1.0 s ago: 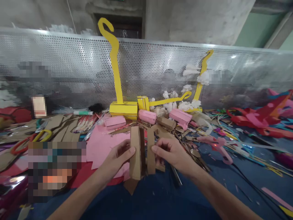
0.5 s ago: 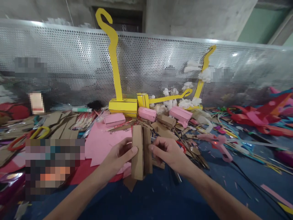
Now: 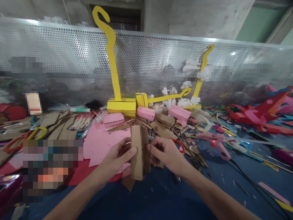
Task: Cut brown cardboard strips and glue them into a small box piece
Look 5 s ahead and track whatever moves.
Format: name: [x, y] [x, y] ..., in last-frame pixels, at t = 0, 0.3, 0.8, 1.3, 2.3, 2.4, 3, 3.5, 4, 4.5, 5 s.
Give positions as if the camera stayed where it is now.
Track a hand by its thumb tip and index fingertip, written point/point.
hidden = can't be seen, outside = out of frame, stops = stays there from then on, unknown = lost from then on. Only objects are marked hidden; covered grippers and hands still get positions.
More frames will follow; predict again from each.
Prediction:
brown cardboard box piece: [138, 152] [138, 152] [139, 154] [139, 156] [139, 152] [140, 152] [138, 152] [140, 159] [141, 160] [140, 158] [136, 152]
brown cardboard strip: [146, 150] [146, 150] [146, 152] [146, 153] [148, 148] [150, 148] [146, 148] [148, 157] [149, 158] [148, 158] [146, 156]
left hand: [138, 148]/[138, 142] [138, 147]/[139, 142] [140, 149]/[139, 143] [139, 151]/[140, 143] [125, 152]/[138, 146] [124, 153]/[139, 150] [129, 141]/[129, 131] [139, 151]/[138, 140] [141, 153]/[140, 142] [141, 153]/[139, 139] [138, 157]/[137, 139]
right hand: [146, 147]/[152, 152] [146, 147]/[151, 153] [148, 148]/[151, 154] [149, 152]/[153, 156] [155, 147]/[158, 161] [153, 149]/[158, 160] [146, 164]/[155, 165] [148, 154]/[148, 159] [148, 153]/[151, 162] [149, 153]/[151, 162] [149, 154]/[146, 157]

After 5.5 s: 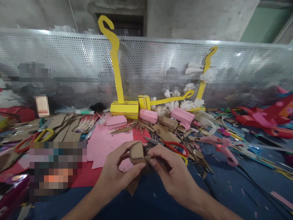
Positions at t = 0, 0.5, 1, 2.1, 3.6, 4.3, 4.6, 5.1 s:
brown cardboard box piece: [138, 155] [138, 155] [139, 152] [140, 155] [140, 155] [123, 142] [125, 146] [130, 151]
brown cardboard strip: [148, 160] [148, 159] [147, 151] [147, 153] [147, 153] hidden hidden hidden
left hand: [142, 163]/[141, 144] [142, 161]/[141, 143] [143, 155]/[141, 142] [146, 163]/[141, 142] [147, 162]/[142, 143] [124, 138]/[128, 136] [123, 136]/[131, 140] [131, 146]/[135, 150]
right hand: [151, 159]/[147, 163] [151, 158]/[147, 162] [151, 152]/[148, 150] [146, 165]/[144, 163] [146, 164]/[142, 163] [163, 143]/[160, 142] unknown

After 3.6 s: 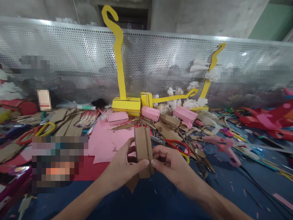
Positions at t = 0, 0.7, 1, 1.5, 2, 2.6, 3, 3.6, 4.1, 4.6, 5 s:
brown cardboard box piece: [142, 152] [125, 138] [127, 142] [132, 147] [132, 147] [132, 147] [133, 151] stops
pink hot glue gun: [225, 145] [225, 145] [225, 145] [226, 145] [227, 132] [175, 133] [172, 138] stops
left hand: [149, 159]/[144, 140] [126, 134]/[130, 133] [125, 132]/[133, 137] [132, 142]/[137, 146] unknown
right hand: [148, 161]/[144, 160] [165, 141]/[162, 140] unknown

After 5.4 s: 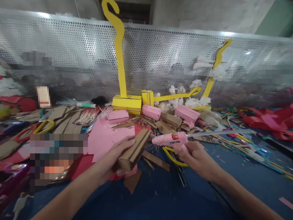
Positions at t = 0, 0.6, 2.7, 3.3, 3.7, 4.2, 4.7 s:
pink hot glue gun: [175, 141] [173, 144] [167, 161] [168, 155] [169, 151] [169, 150] [171, 148]
right hand: [174, 146]/[187, 159] [172, 149]/[186, 162] [166, 169]/[175, 181] unknown

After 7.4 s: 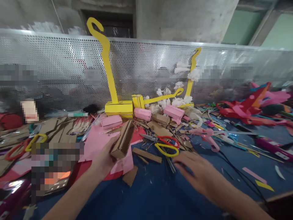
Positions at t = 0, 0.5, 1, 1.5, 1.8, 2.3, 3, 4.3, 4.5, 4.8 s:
brown cardboard box piece: [123, 140] [121, 134] [124, 137] [135, 151] [137, 153] [138, 154] [139, 157] [136, 150] [135, 150] [137, 148]
brown cardboard strip: [147, 155] [141, 156] [150, 135] [148, 146] [146, 147] [147, 149] [149, 151] [145, 146] stops
left hand: [121, 137]/[124, 139] [119, 134]/[123, 134] [123, 137]/[127, 134] [135, 149]/[139, 140] [135, 152]/[140, 140] [136, 153]/[140, 141] [138, 155]/[143, 143] [125, 152]/[136, 145] [126, 153]/[135, 145] [127, 149]/[133, 138]
right hand: [178, 162]/[174, 163] [144, 158]/[147, 158] [152, 133]/[154, 140] [147, 145]/[153, 150] [145, 148]/[151, 151] [145, 150]/[152, 153] [147, 153]/[154, 155] [145, 153]/[149, 160] [144, 155]/[149, 161] [143, 157]/[149, 159]

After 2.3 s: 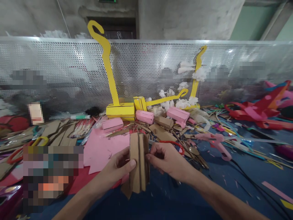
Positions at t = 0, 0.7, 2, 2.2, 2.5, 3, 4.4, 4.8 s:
brown cardboard box piece: [138, 162] [139, 166] [135, 158] [134, 158] [136, 156] [141, 151] [136, 155] [137, 159]
left hand: [136, 161]/[141, 146] [137, 164]/[144, 149] [124, 159]/[135, 152] [125, 160]/[134, 152] [126, 155]/[132, 144] [139, 162]/[142, 153] [138, 154]/[138, 149] [138, 155]/[138, 148]
right hand: [145, 158]/[153, 161] [147, 160]/[155, 164] [144, 163]/[150, 170] [143, 165]/[150, 172] [142, 167]/[150, 169] [146, 161]/[147, 165] [147, 165]/[151, 171] [145, 156]/[147, 166]

